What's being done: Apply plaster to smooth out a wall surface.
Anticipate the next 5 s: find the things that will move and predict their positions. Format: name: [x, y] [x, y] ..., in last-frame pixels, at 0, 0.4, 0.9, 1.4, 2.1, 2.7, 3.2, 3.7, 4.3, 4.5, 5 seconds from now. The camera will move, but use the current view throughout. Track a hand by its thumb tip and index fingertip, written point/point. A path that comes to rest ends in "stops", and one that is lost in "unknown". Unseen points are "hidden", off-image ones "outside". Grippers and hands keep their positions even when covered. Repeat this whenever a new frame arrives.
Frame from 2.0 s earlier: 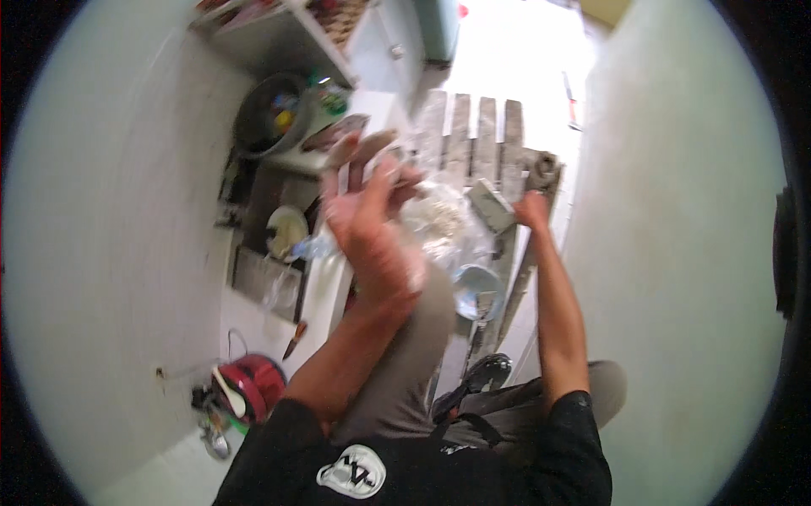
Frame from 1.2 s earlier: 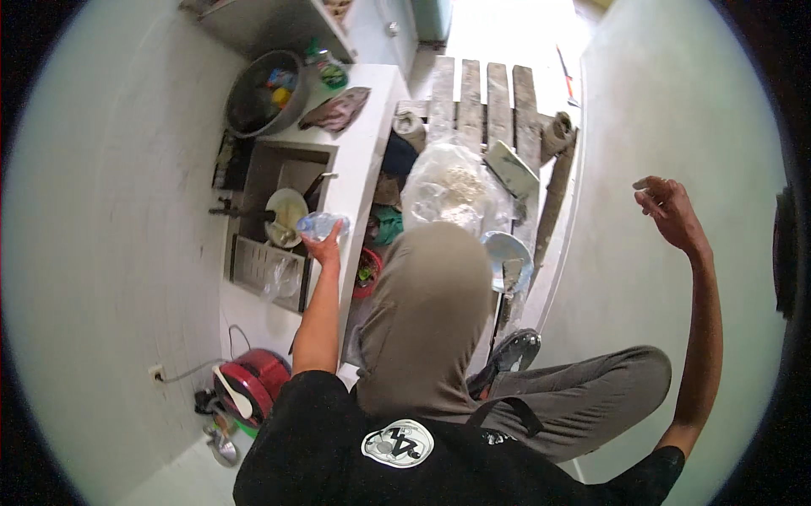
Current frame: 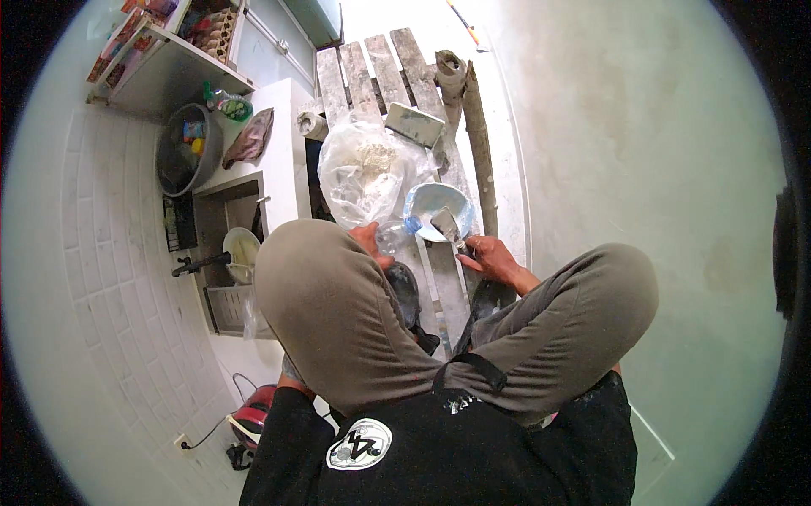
clear plastic water bottle: [393, 234] [397, 233] [397, 233] [388, 229] [243, 266] [278, 258] [265, 263] stops
metal putty knife: [455, 237] [483, 221] [484, 220] [487, 222] [494, 212] [426, 165] [393, 168] [426, 177] [462, 210] [472, 206] [464, 200]
left hand: [389, 253]/[373, 229] [387, 253]/[373, 237] [384, 254]/[372, 241] [386, 254]/[377, 235] [267, 243]/[260, 251] [296, 249]/[276, 255] [304, 281]/[296, 288] [355, 260]/[355, 253] [406, 216]/[408, 222] [407, 207]/[407, 216] [414, 191]/[418, 196]
right hand: [457, 255]/[468, 246] [474, 242]/[485, 238] [476, 239]/[487, 235] [481, 241]/[492, 238] [505, 227]/[510, 223] [450, 175]/[449, 165] [406, 172]/[407, 165] [441, 186]/[439, 173] [485, 219]/[475, 204] [485, 215]/[480, 199] [460, 204]/[462, 191]

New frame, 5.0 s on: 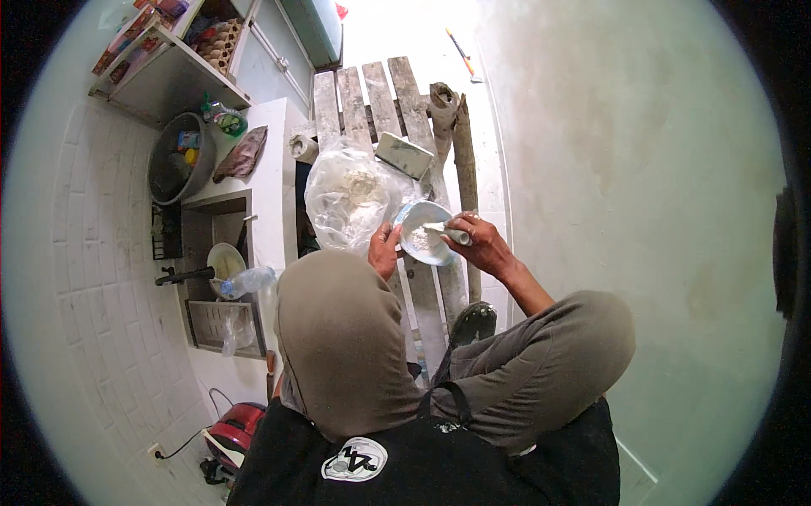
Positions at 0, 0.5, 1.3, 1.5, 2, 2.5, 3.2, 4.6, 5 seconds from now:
light blue mixing bowl: [426, 233] [433, 225] [430, 218] [430, 213] [417, 205] [427, 206] [426, 209] [425, 208] [417, 197]
metal putty knife: [446, 231] [458, 234] [447, 241] [448, 224] [459, 212] [450, 225] [446, 239] [441, 239] [445, 247]
left hand: [398, 220]/[401, 225] [405, 218]/[408, 226] [402, 219]/[408, 218] [405, 213]/[407, 217] [396, 209]/[394, 219] [400, 208]/[405, 213] [400, 210]/[401, 220] [398, 209]/[403, 214] [389, 197]/[391, 210]
right hand: [442, 236]/[445, 222] [455, 243]/[458, 231] [447, 246]/[443, 231] [449, 232]/[443, 216] [453, 217]/[460, 209] [448, 228]/[452, 216] [447, 244]/[441, 231] [446, 245]/[444, 232] [450, 261]/[441, 248]

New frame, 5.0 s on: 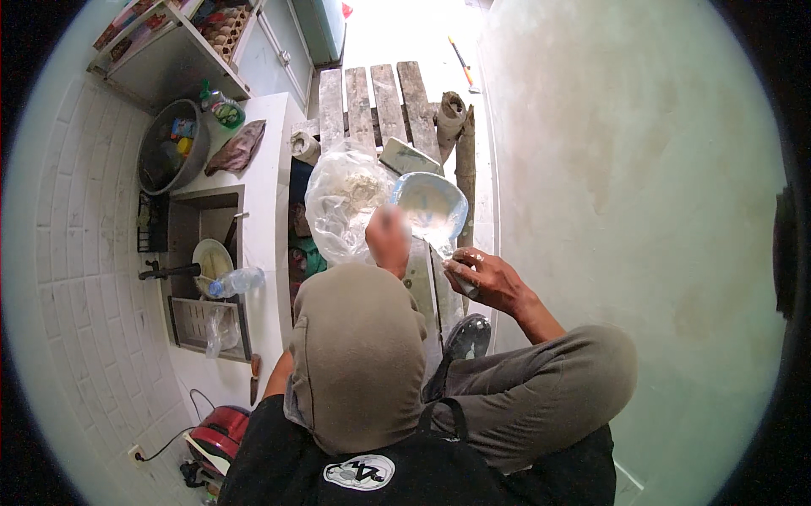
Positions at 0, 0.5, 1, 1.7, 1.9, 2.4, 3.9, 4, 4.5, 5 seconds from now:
light blue mixing bowl: [428, 209] [432, 206] [431, 215] [435, 232] stops
metal putty knife: [450, 261] [478, 223] [466, 234] [459, 250] [457, 246] [457, 265] [482, 281] [488, 270] [463, 274] [461, 262]
left hand: [393, 205]/[394, 218] [398, 206]/[400, 220] [395, 213]/[398, 228] [408, 233]/[409, 242] [411, 236]/[412, 248] [414, 237]/[413, 256] stops
right hand: [453, 275]/[445, 261] [488, 223]/[484, 222] [465, 235]/[470, 224] [456, 246]/[458, 252] [459, 248]/[463, 238] [469, 284]/[459, 263] [482, 280]/[477, 288] [483, 275]/[480, 276] [470, 292]/[464, 266] [470, 281]/[461, 257]

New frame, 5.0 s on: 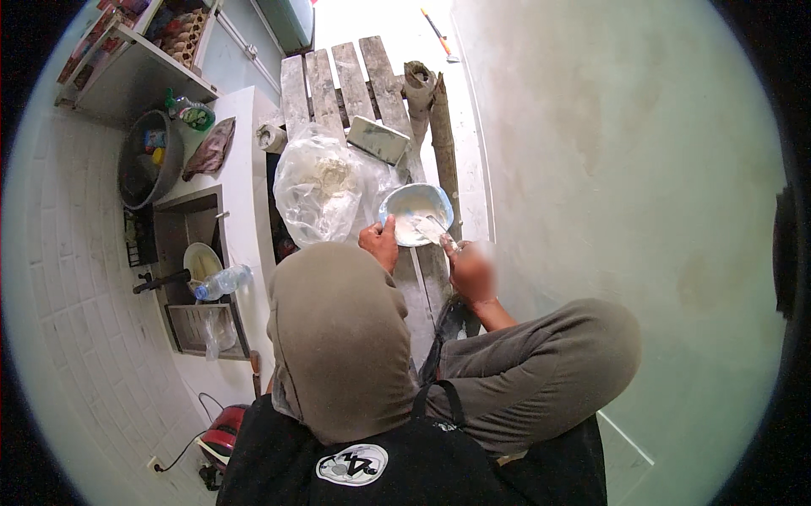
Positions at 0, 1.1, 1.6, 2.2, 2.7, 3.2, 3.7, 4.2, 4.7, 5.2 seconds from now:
light blue mixing bowl: [416, 214] [417, 218] [420, 215] [421, 212] [411, 198] [412, 195] [425, 193] [428, 177] [428, 166] [426, 166]
metal putty knife: [442, 239] [448, 260] [459, 220] [446, 227] [439, 229] [462, 216] [451, 217] [450, 193] [453, 163] [439, 168]
left hand: [390, 214]/[387, 235] [392, 215]/[387, 240] [395, 215]/[393, 235] [398, 214]/[392, 238] [379, 198]/[379, 222] [383, 195]/[381, 213] [395, 187]/[391, 203] [398, 170]/[392, 191] [399, 160]/[394, 181] [392, 156]/[384, 184]
right hand: [455, 257]/[442, 233] [452, 258]/[452, 276] [471, 233]/[470, 227] [451, 234]/[455, 232] [460, 242]/[445, 229] [481, 224]/[482, 217] [467, 217]/[466, 212] [468, 202]/[465, 191] [467, 180]/[466, 173] [455, 187]/[455, 175]

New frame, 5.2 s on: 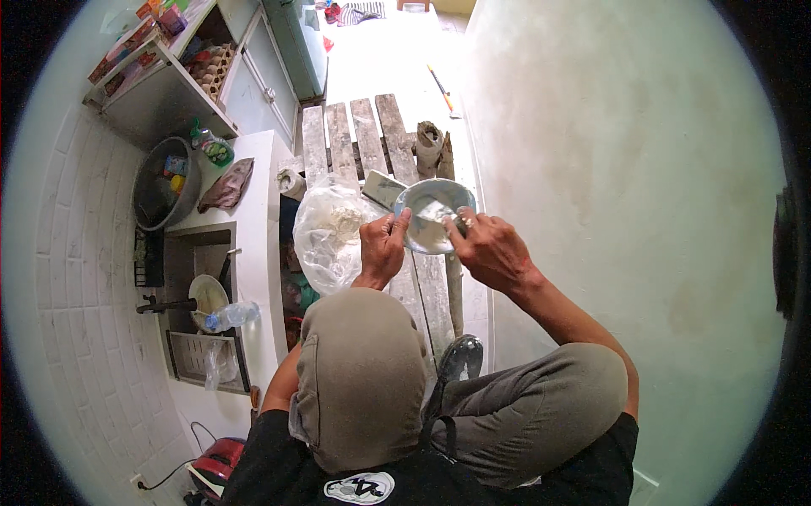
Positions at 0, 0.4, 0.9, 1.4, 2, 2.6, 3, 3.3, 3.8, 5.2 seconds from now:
light blue mixing bowl: [435, 216] [424, 205] [425, 206] [422, 205] [422, 206] [422, 206] [425, 210] [424, 209] hidden [422, 202]
metal putty knife: [447, 218] [445, 226] [450, 226] [459, 221] [455, 219] [452, 227] [454, 230] [454, 228] [456, 232] [445, 225]

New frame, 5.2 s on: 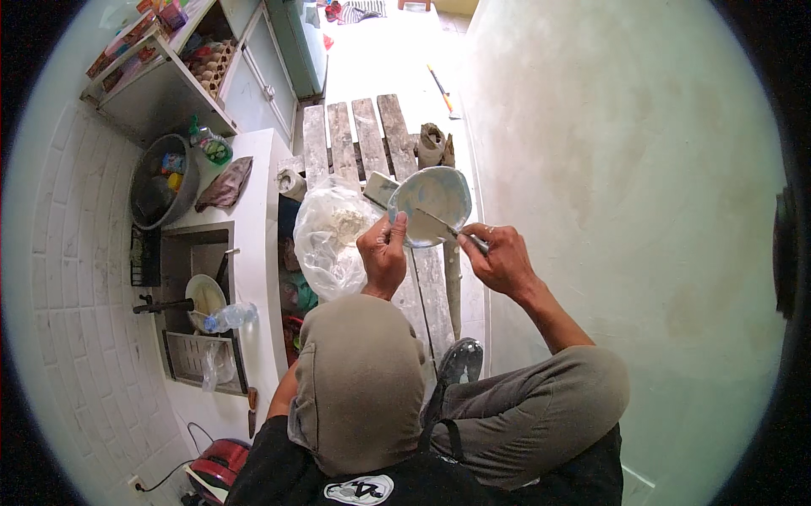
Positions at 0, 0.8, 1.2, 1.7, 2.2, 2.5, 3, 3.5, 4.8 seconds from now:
metal putty knife: [452, 230] [458, 235] [448, 227] [455, 228] [436, 234] [450, 230] [458, 225] [454, 230] [440, 232]
left hand: [399, 211]/[401, 226] [396, 211]/[393, 234] [390, 200]/[385, 228] [387, 200]/[382, 227] [387, 197]/[381, 225] [389, 201]/[382, 226] [396, 210]/[396, 219] [392, 209]/[389, 231] [393, 213]/[391, 232]
right hand: [466, 234]/[466, 233] [472, 235]/[470, 232] [467, 240]/[451, 227] [476, 242]/[462, 231] [462, 251]/[457, 242] [466, 245]/[464, 241] [466, 239]/[464, 234] [467, 240]/[458, 230] [461, 249]/[444, 238]

